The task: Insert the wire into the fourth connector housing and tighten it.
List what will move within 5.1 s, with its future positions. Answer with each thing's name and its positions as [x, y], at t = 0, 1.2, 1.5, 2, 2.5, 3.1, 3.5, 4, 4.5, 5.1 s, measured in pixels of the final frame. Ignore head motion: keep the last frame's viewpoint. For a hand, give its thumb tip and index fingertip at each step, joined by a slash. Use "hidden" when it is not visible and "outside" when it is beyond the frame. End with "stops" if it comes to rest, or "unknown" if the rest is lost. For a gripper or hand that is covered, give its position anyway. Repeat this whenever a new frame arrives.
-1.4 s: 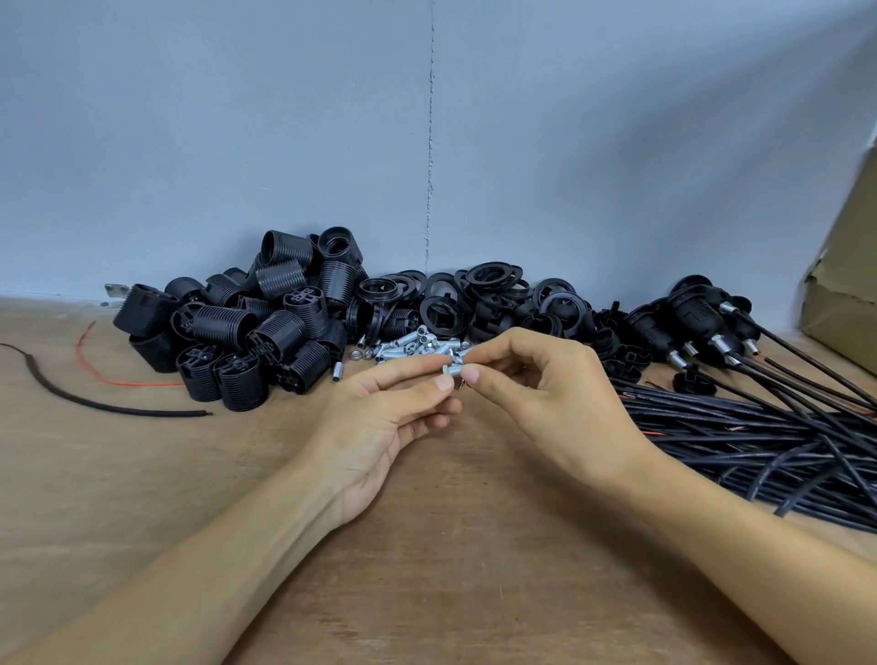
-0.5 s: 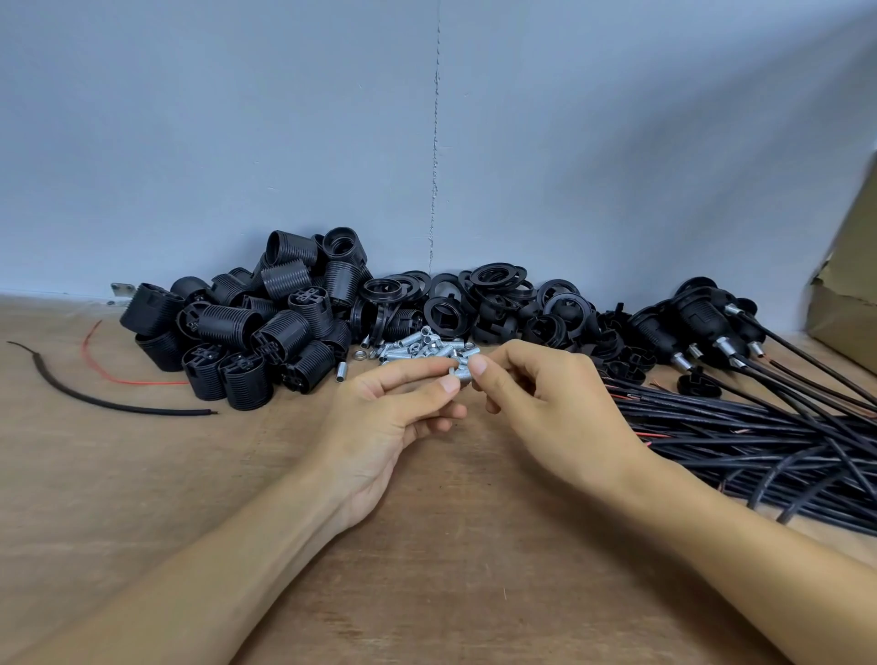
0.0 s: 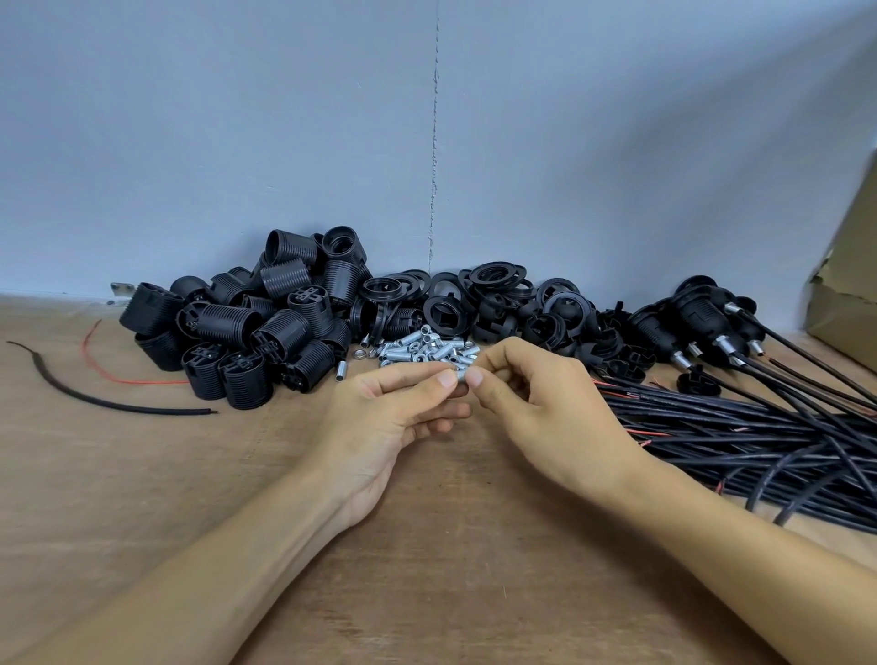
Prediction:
silver threaded tube: [465, 370] [483, 364] [489, 368] [466, 368] [463, 371] [464, 366] [472, 374] [472, 376] [467, 374] [465, 375]
left hand: [454, 383]/[460, 373] [452, 381]/[464, 376] [450, 382]/[459, 375] [457, 380]/[459, 365] [458, 381]/[459, 362] [454, 370]/[460, 351] [462, 381]/[466, 357] [465, 387]/[467, 360] [467, 390]/[459, 347] [463, 386]/[458, 346]
right hand: [471, 367]/[474, 391] [475, 377]/[471, 372] [486, 375]/[473, 380] [468, 374]/[467, 367] [473, 369]/[466, 376] [469, 370]/[466, 367] [485, 330]/[487, 397] [478, 341]/[479, 399] [465, 360]/[476, 393] [468, 362]/[474, 393]

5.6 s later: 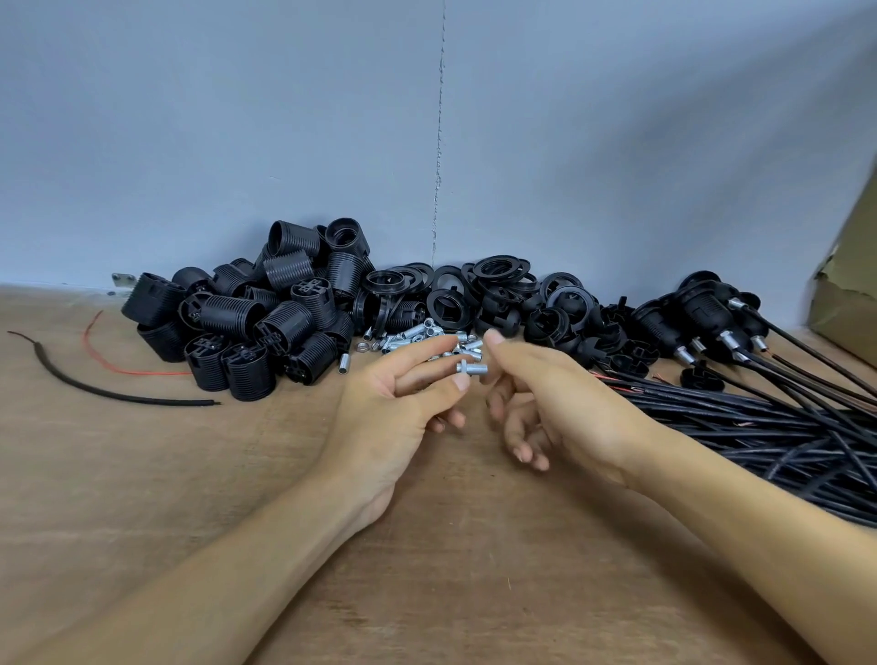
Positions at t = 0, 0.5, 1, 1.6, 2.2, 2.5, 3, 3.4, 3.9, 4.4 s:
silver threaded tube: [473, 367] [473, 370] [476, 371] [467, 370] [464, 384] [458, 379] [465, 378] [467, 380] [461, 374] [460, 377]
black pronged socket cap: hidden hidden hidden hidden hidden hidden [591, 352] [588, 352] [493, 355] [479, 374]
left hand: [467, 380]/[462, 337] [466, 381]/[461, 338] [469, 381]/[461, 339] [468, 385]/[460, 344] [463, 386]/[462, 373] [464, 388]/[474, 367] [472, 382]/[457, 383] [463, 375]/[459, 381] [449, 378]/[453, 368] [449, 374]/[457, 376]
right hand: [481, 340]/[482, 388] [487, 332]/[486, 391] [487, 337]/[485, 383] [472, 366]/[474, 383] [541, 341]/[545, 334] [581, 358]/[587, 331] [594, 367]/[592, 347] [584, 356]/[580, 331] [490, 369]/[496, 326] [485, 395]/[473, 348]

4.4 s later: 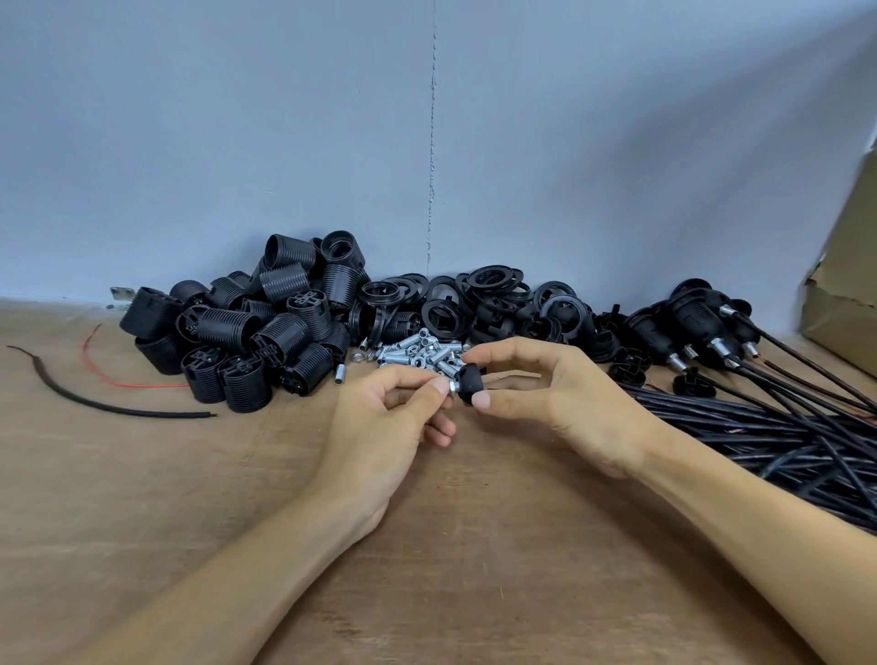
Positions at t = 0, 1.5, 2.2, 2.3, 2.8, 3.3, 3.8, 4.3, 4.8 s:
black pronged socket cap: [470, 384] [486, 392] [488, 386] [483, 386] [467, 382] [465, 377] [472, 383] stops
left hand: [441, 383]/[449, 386] [456, 391]/[464, 383] [454, 389]/[464, 380] [451, 389]/[461, 379] [441, 386]/[448, 378] [438, 384]/[444, 374] [441, 386]/[454, 385] [447, 377]/[458, 383] [450, 365]/[451, 423]
right hand: [476, 404]/[464, 358] [472, 346]/[465, 392] [470, 345]/[470, 385] [474, 337]/[467, 386] [486, 333]/[456, 369] [478, 337]/[445, 389] [461, 408]/[445, 363] [464, 392]/[468, 403] [462, 379]/[474, 414]

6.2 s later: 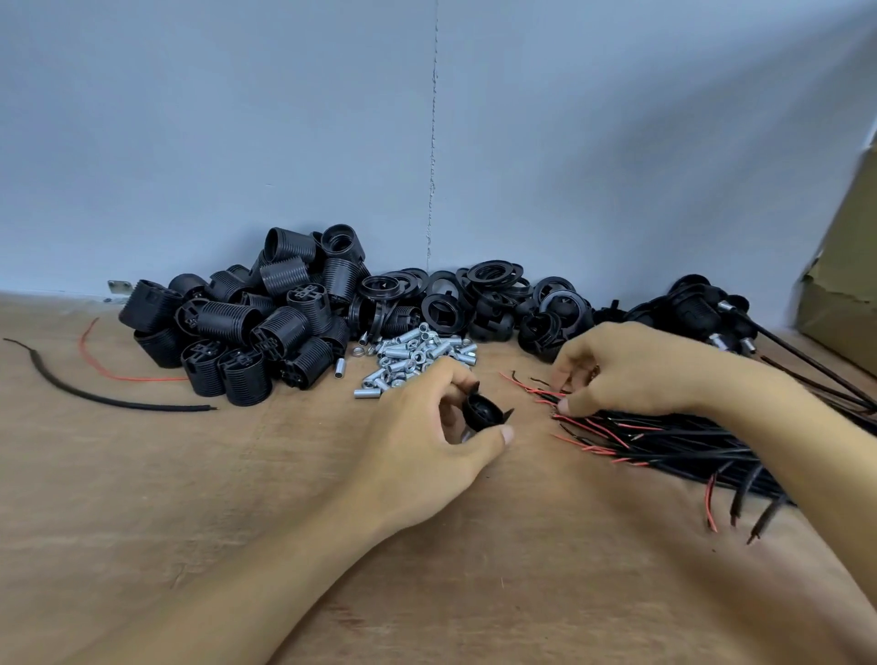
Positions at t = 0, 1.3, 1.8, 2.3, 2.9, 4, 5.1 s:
silver threaded tube: hidden [459, 363] [472, 420] [480, 445] [474, 437] [513, 420] [477, 375]
silver hex nut: hidden hidden hidden hidden hidden [513, 408] [472, 374]
black pronged socket cap: [482, 413] [435, 357] [494, 405] [502, 429] [490, 418] [518, 387] [456, 367]
black two-core cable: [644, 415] [529, 380] [547, 274] [568, 313] [576, 299] [507, 346] [552, 365]
left hand: [510, 429]/[483, 400] [461, 361]/[443, 336] [519, 430]/[500, 385] [527, 452]/[502, 413] [518, 443]/[480, 405] [521, 381]/[517, 376] [458, 365]/[453, 364]
right hand: [553, 410]/[550, 393] [503, 391]/[500, 400] [544, 283]/[518, 315] [563, 308]/[543, 317] [572, 290]/[563, 298] [494, 326]/[472, 346] [568, 337]/[576, 349]

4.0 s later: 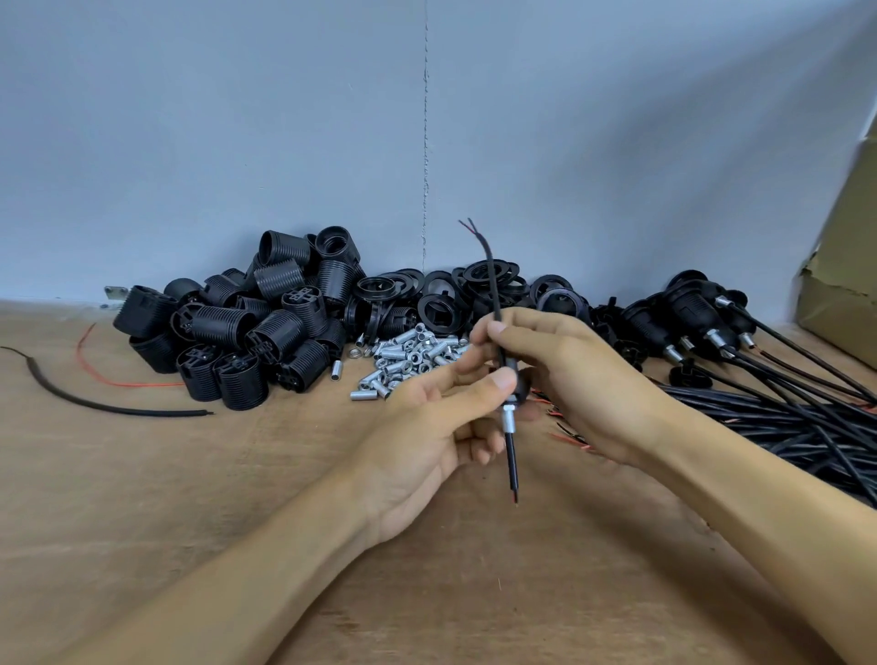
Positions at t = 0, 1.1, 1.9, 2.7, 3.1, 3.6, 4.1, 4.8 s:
silver threaded tube: [508, 420] [473, 375] hidden hidden hidden hidden hidden hidden
silver hex nut: [508, 407] [467, 374] hidden hidden hidden hidden hidden hidden
black pronged socket cap: [513, 387] [451, 367] [471, 417] [484, 411] stops
black two-core cable: [502, 346] [548, 364] [587, 378] stops
left hand: [515, 380]/[511, 375] [453, 365]/[448, 364] [462, 412]/[469, 422] [362, 359]/[355, 322] [318, 366]/[306, 347] [294, 368]/[301, 328] [283, 368]/[297, 308] [280, 371]/[287, 288]
right hand: [488, 326]/[466, 346] [563, 335]/[572, 347] [458, 403]/[440, 395] [457, 418]/[438, 380] [456, 418]/[434, 388] stops

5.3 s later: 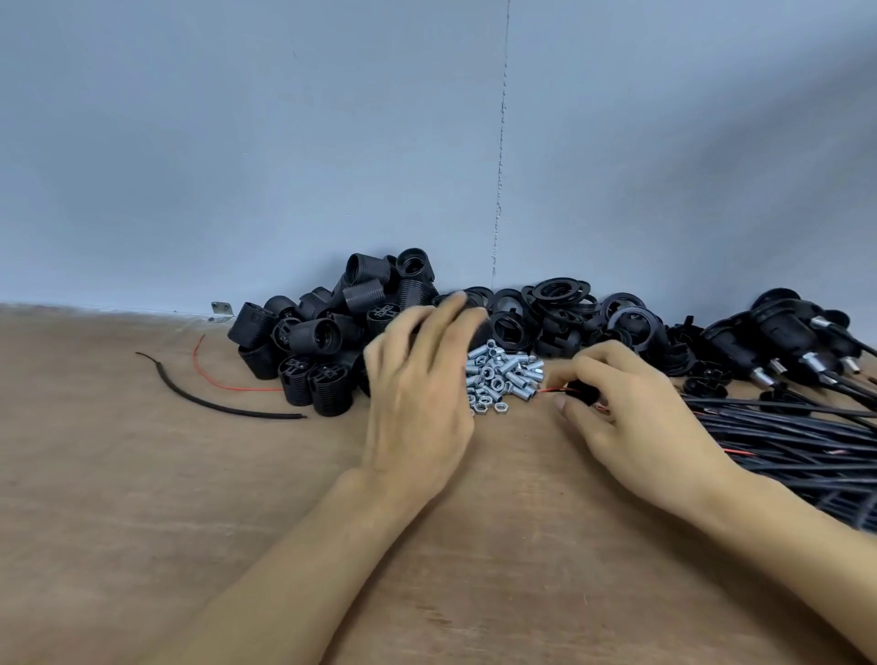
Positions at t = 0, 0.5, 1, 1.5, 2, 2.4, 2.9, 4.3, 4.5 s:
black pronged socket cap: [584, 392] [597, 422] [607, 417] [587, 413] [600, 408] [595, 416] [596, 414] [595, 423] [594, 423]
black two-core cable: [699, 400] [716, 408] [727, 406] [711, 405] [707, 401] [698, 400] [699, 399] [707, 419] [704, 418]
black threaded socket housing: [459, 333] [543, 412] [522, 421] [520, 389] [515, 417] [517, 421] stops
left hand: [449, 364]/[471, 312] [521, 428]/[550, 371] [505, 445]/[538, 402] [539, 415]/[514, 366] [522, 448]/[529, 393] [515, 447]/[528, 399] [515, 442]/[529, 394] [534, 449]/[540, 404] [531, 445]/[538, 399]
right hand: [558, 400]/[544, 389] [580, 411]/[572, 414] [572, 431]/[572, 432] [563, 400]/[565, 409] [560, 409]/[564, 419] [552, 421]/[556, 433] [551, 419]/[555, 430] [551, 420]/[563, 439] [550, 415]/[558, 434]

